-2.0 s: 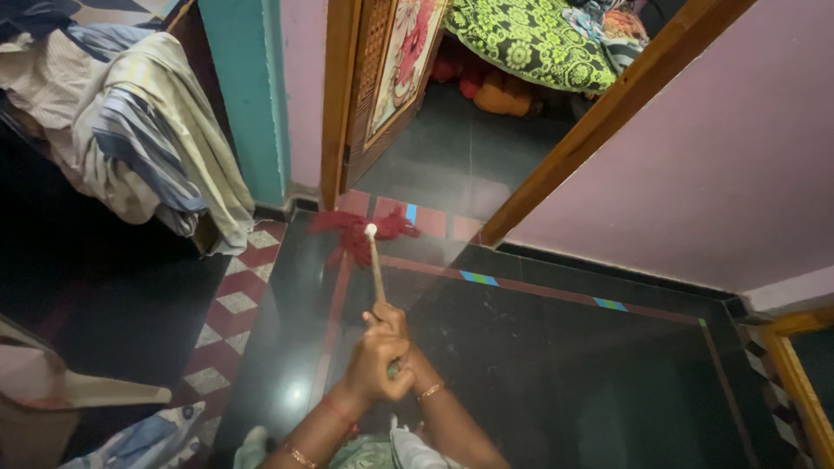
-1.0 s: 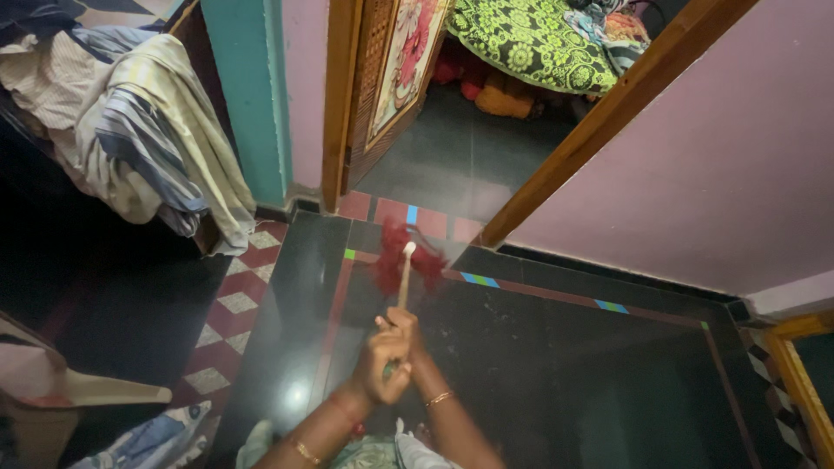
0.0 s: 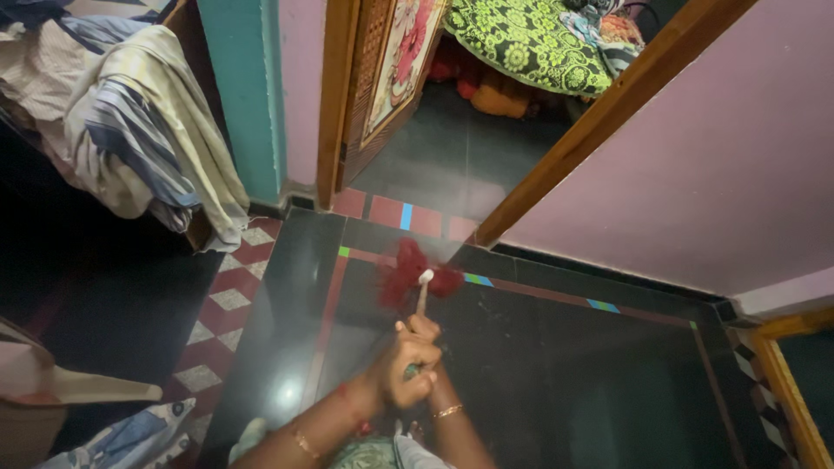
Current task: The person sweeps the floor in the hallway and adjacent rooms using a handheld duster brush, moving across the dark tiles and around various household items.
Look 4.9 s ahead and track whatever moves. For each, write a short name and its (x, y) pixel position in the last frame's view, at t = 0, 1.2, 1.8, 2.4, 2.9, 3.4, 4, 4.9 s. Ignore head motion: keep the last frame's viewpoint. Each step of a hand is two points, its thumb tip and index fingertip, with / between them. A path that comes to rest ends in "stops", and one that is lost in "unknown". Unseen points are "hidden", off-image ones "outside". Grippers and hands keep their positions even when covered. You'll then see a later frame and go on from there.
red string mop with wooden handle: (424, 289) (402, 270) (354, 335) (346, 260) (375, 289) (389, 231) (425, 245) (484, 164)
left hand: (424, 385)/(412, 373) (396, 376)/(385, 377) outside/(365, 453) (395, 384)/(379, 388) (383, 389)/(352, 379) (392, 296)/(374, 297) (373, 264)/(364, 277) (470, 192)/(459, 193)
right hand: (395, 324)/(410, 335) (366, 324)/(378, 327) (320, 389)/(341, 390) (335, 324)/(350, 331) (322, 358)/(330, 358) (345, 274)/(363, 283) (352, 288)/(364, 286) (427, 199)/(433, 207)

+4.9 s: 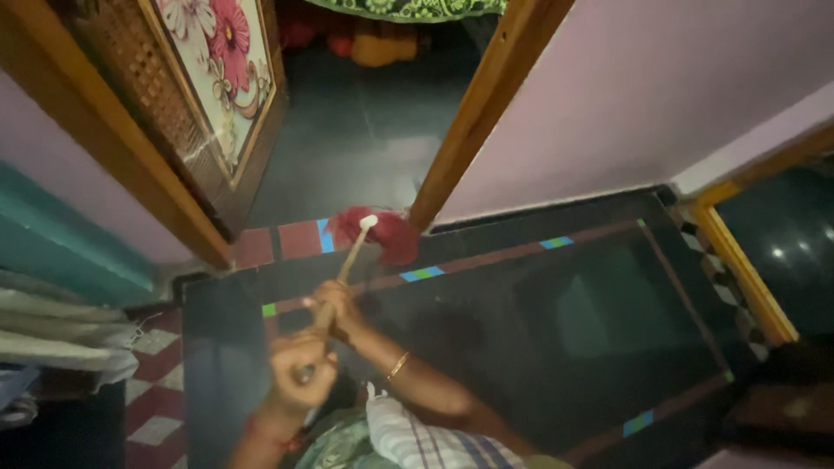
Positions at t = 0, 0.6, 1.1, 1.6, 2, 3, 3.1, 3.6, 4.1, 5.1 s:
red string mop with wooden handle: (354, 250) (310, 165) (313, 82) (327, 7) outside outside outside outside outside outside
left hand: (333, 355)/(317, 366) (313, 248)/(295, 251) (297, 150)/(280, 151) (302, 6)/(290, 12) (372, 36)/(366, 33) outside outside outside outside outside
right hand: (305, 301)/(317, 305) (281, 233)/(294, 244) (288, 158)/(298, 153) (294, 70)/(311, 79) (359, 62)/(362, 61) outside/(398, 3) outside outside outside outside

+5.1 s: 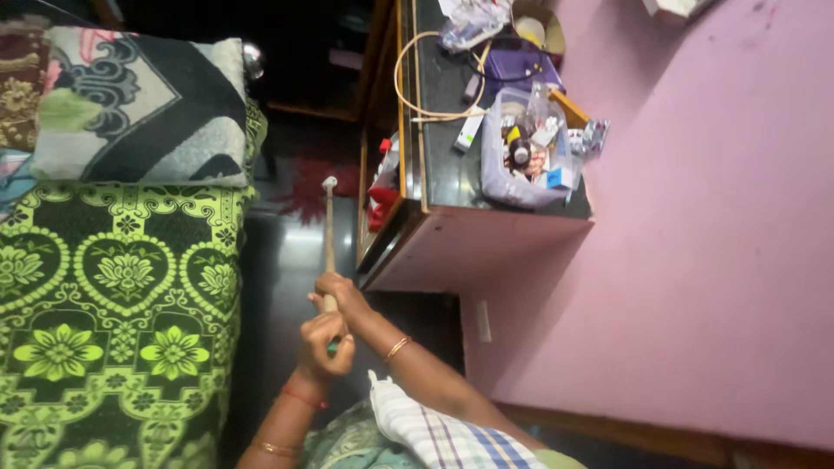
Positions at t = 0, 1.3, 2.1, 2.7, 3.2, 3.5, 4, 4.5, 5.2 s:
red string mop with wooden handle: (330, 224) outside outside outside outside outside outside outside outside
left hand: (350, 334)/(338, 339) outside outside outside outside outside outside outside outside
right hand: (309, 297)/(323, 296) outside outside outside outside outside outside outside (732, 444)/(740, 443)

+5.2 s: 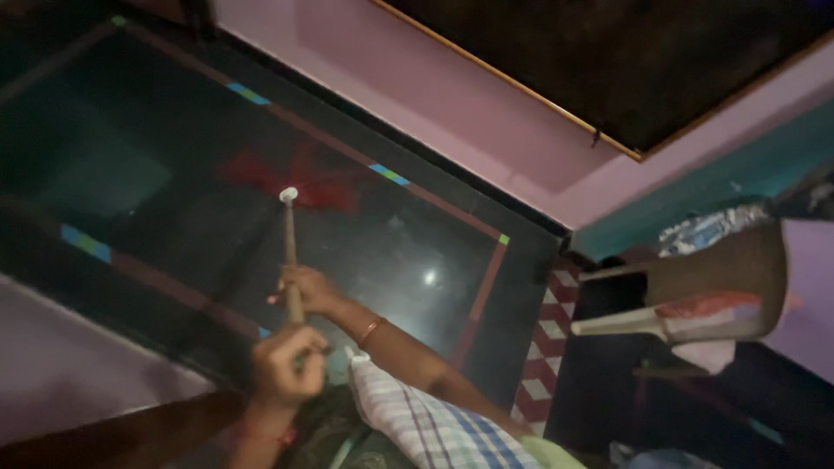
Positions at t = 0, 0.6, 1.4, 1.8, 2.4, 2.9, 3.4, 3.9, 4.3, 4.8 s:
red string mop with wooden handle: (289, 232) (369, 234) (375, 199) (255, 100) (117, 105) (153, 112) (220, 53) (146, 29) outside outside
left hand: (312, 349)/(315, 344) (224, 299)/(237, 291) (233, 141)/(248, 171) (177, 125)/(190, 142) (220, 126)/(221, 150) (157, 124)/(151, 131) (176, 88)/(179, 81) outside outside outside
right hand: (271, 305)/(283, 290) (314, 285)/(312, 273) (321, 211)/(324, 212) (218, 167)/(229, 162) (164, 206)/(169, 195) (191, 220)/(179, 216) (221, 143)/(212, 136) (113, 98)/(125, 94) (14, 104)/(24, 100) outside

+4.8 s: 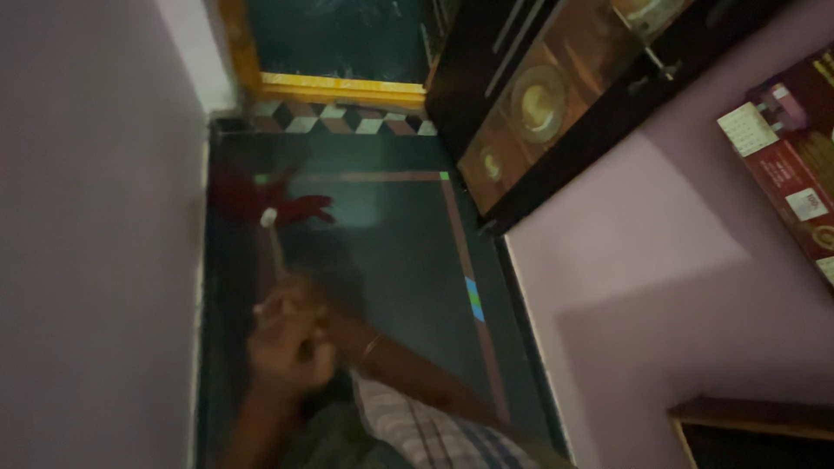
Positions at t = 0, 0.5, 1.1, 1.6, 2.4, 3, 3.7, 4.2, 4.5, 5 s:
red string mop with wooden handle: (274, 241) (360, 254) (425, 293) (427, 410) (433, 381) outside outside outside outside outside
left hand: (317, 326)/(318, 313) (233, 225)/(220, 241) (345, 215)/(354, 190) (370, 295)/(389, 291) (359, 319)/(362, 324) (442, 405)/(450, 402) outside outside outside outside
right hand: (272, 325)/(275, 313) (281, 284)/(285, 274) (368, 282)/(377, 278) (381, 362)/(392, 361) (383, 360)/(401, 357) outside outside outside outside outside

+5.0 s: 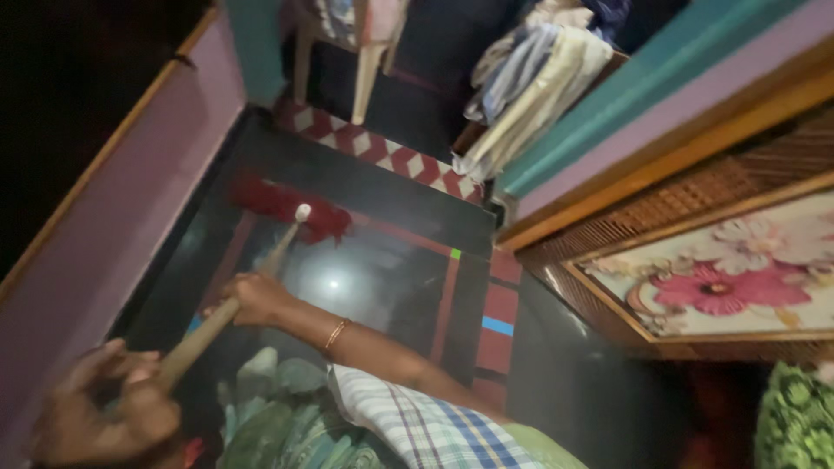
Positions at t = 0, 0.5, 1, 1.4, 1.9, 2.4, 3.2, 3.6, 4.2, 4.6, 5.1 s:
red string mop with wooden handle: (280, 248) (413, 252) (432, 333) (416, 271) (332, 212) (310, 274) (451, 279) (415, 243) (287, 105) (345, 131) (437, 92)
left hand: (140, 377)/(130, 359) (304, 243)/(312, 231) (344, 267)/(342, 282) (304, 262)/(303, 265) (348, 367)/(313, 354) (251, 386)/(246, 343) (383, 227)/(393, 217) (320, 165)/(313, 188) (209, 99)/(221, 105) (240, 100)/(232, 106) (423, 141)/(415, 135)
right hand: (210, 315)/(228, 305) (351, 267)/(362, 272) (381, 304)/(387, 318) (364, 261)/(371, 278) (285, 280)/(302, 262) (259, 319)/(271, 320) (410, 284)/(417, 292) (374, 244)/(380, 254) (239, 164)/(255, 167) (298, 173)/(293, 161) (404, 150)/(414, 137)

